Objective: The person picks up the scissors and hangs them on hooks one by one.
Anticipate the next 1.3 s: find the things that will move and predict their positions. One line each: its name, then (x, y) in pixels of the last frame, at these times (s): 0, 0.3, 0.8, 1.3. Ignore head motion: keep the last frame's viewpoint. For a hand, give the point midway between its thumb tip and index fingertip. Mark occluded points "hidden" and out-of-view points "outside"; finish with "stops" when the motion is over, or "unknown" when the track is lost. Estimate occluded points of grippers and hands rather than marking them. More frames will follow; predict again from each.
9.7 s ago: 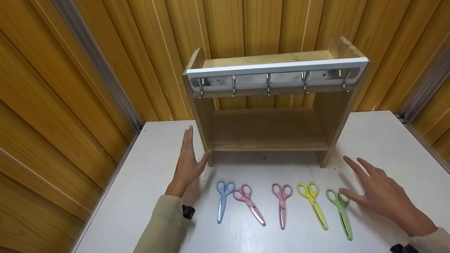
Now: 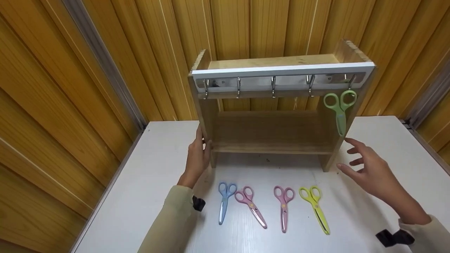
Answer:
right hand: (345, 155) (335, 172) (322, 195) (321, 203)

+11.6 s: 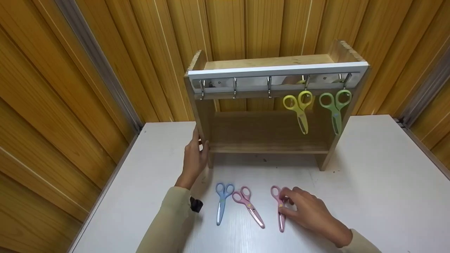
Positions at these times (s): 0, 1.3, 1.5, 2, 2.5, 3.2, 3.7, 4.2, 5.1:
pink scissors: (281, 205) (286, 197) (289, 197) (293, 194) (292, 194) (293, 193) (291, 194) (289, 188) (275, 155)
right hand: (284, 208) (293, 204) (300, 205) (303, 203) (303, 203) (304, 204) (304, 204) (305, 197) (291, 165)

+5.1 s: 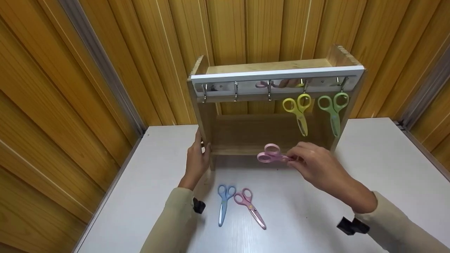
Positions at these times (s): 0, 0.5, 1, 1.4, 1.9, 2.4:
pink scissors: (276, 157) (271, 144) (266, 122) (265, 117) stops
right hand: (291, 166) (285, 154) (274, 136) (269, 127) stops

